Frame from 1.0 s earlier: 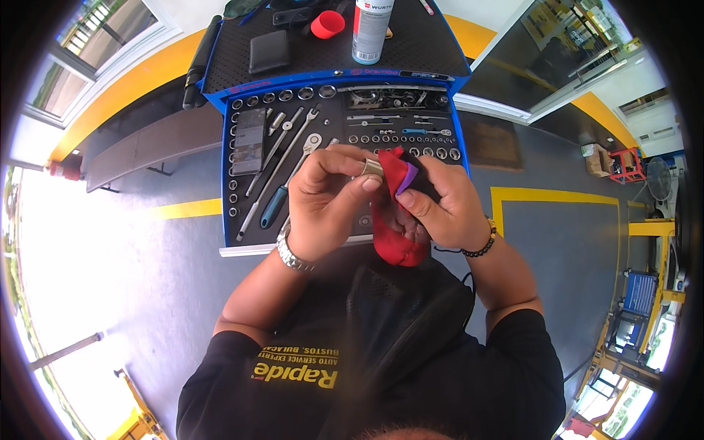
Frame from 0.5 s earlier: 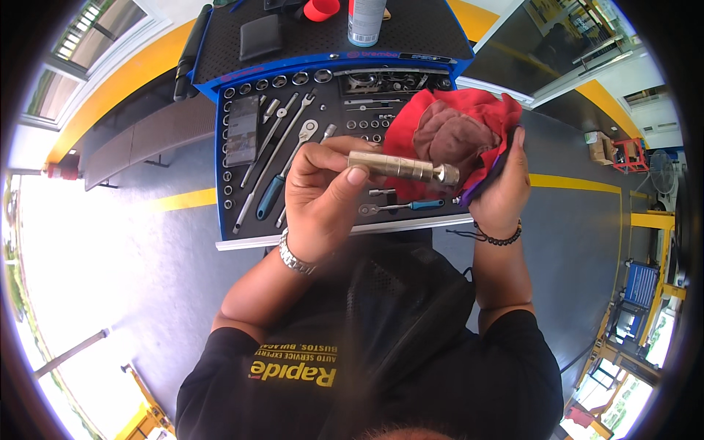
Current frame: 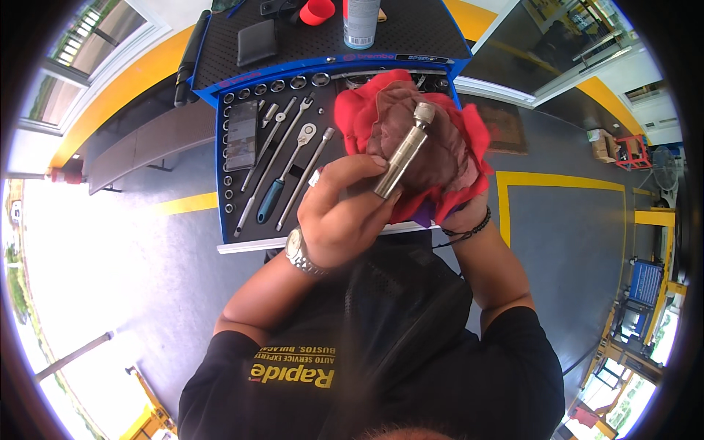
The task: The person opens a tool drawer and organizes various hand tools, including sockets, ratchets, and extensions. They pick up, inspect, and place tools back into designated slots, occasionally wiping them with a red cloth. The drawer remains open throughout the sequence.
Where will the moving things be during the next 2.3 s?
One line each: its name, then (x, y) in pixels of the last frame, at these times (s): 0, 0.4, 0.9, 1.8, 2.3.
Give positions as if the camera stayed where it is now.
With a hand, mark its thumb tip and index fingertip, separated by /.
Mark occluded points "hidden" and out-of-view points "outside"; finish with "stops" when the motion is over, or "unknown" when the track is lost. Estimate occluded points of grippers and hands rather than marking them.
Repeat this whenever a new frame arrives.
red cloth: (424, 148) (412, 178) (399, 202) (420, 191) (448, 207)
long metal socket: (404, 154) (413, 146) (379, 183) (407, 226) (416, 243)
left hand: (389, 191)/(378, 193) (390, 194)/(395, 171) (385, 203)/(383, 170) (408, 255)/(396, 235) (401, 266)/(391, 258)
right hand: (462, 131)/(416, 102) (430, 155)/(409, 139) (403, 206)/(388, 188) (400, 228)/(385, 191) (415, 226)/(407, 194)

